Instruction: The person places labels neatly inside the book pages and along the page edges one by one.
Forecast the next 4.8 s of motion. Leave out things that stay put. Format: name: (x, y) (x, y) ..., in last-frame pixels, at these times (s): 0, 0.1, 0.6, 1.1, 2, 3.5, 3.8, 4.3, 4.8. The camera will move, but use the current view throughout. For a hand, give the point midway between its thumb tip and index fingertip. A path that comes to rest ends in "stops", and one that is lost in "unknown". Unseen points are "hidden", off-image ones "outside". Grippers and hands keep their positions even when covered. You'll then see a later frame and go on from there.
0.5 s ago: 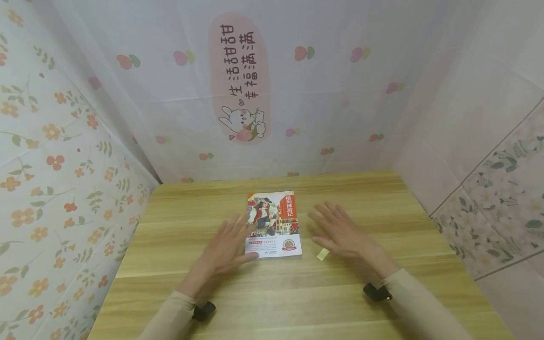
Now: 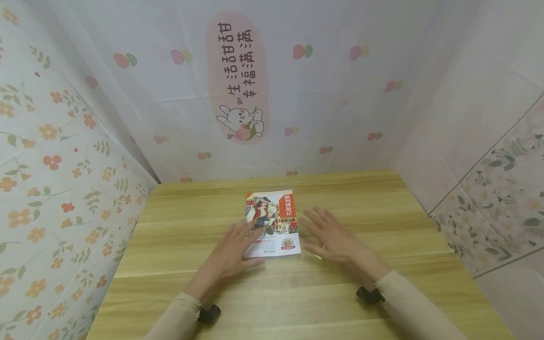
left hand: (268, 245) (269, 246) (273, 248) (273, 249) (272, 248) (273, 249) (278, 250) (281, 249) (281, 246)
right hand: (305, 233) (303, 235) (295, 243) (291, 247) (291, 248) (294, 252) (295, 251) (295, 248) (294, 244)

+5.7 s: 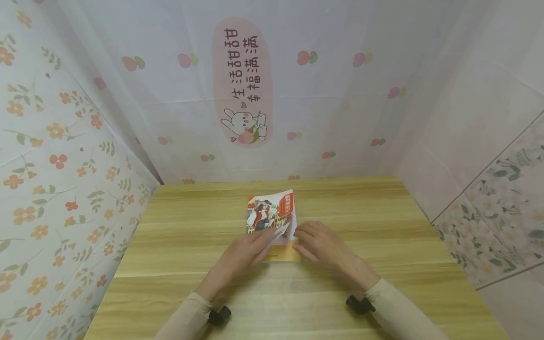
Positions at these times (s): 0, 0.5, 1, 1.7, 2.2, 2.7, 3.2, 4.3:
illustrated paperback book: (272, 226) (272, 227) (269, 227) (253, 225) stops
left hand: (276, 240) (263, 231) (246, 229) (225, 238) (233, 245) (254, 249) (272, 251) (274, 249)
right hand: (296, 242) (294, 249) (293, 251) (292, 254) (293, 254) (299, 258) (298, 253) (297, 249)

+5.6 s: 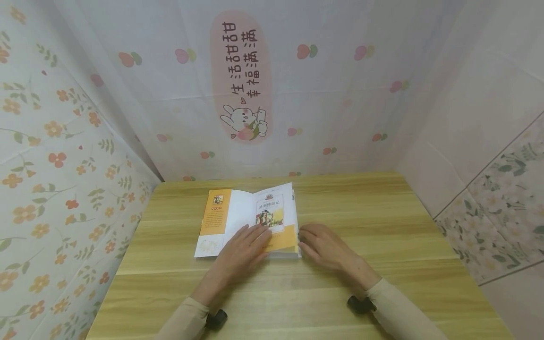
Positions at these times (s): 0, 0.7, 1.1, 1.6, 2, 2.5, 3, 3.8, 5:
left hand: (272, 244) (263, 236) (253, 231) (243, 235) (243, 240) (251, 241) (259, 243) unknown
right hand: (302, 241) (300, 248) (299, 248) (299, 248) (299, 248) (298, 248) (298, 248) (301, 244) (330, 247)

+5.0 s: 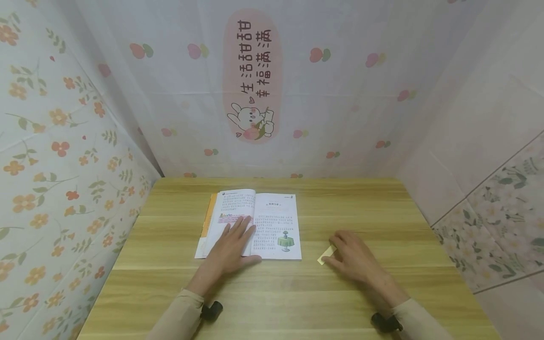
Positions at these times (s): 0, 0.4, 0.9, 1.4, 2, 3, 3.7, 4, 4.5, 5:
right hand: (331, 250) (332, 249) (331, 248) (332, 249) (331, 249) (327, 249) (333, 240) stops

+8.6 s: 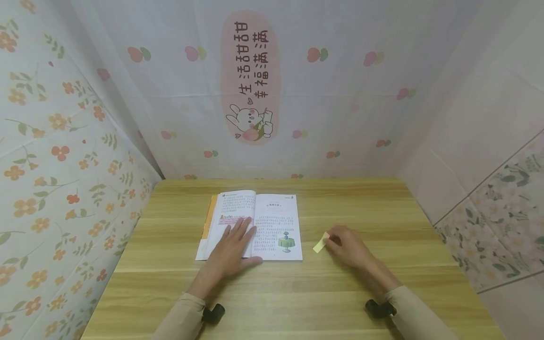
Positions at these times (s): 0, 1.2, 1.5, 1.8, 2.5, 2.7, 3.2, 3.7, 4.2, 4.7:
yellow sticky label pad: (321, 243) (321, 244) (322, 243) (322, 244) (322, 244) (322, 244) (323, 246) (323, 254) (321, 251) (320, 246)

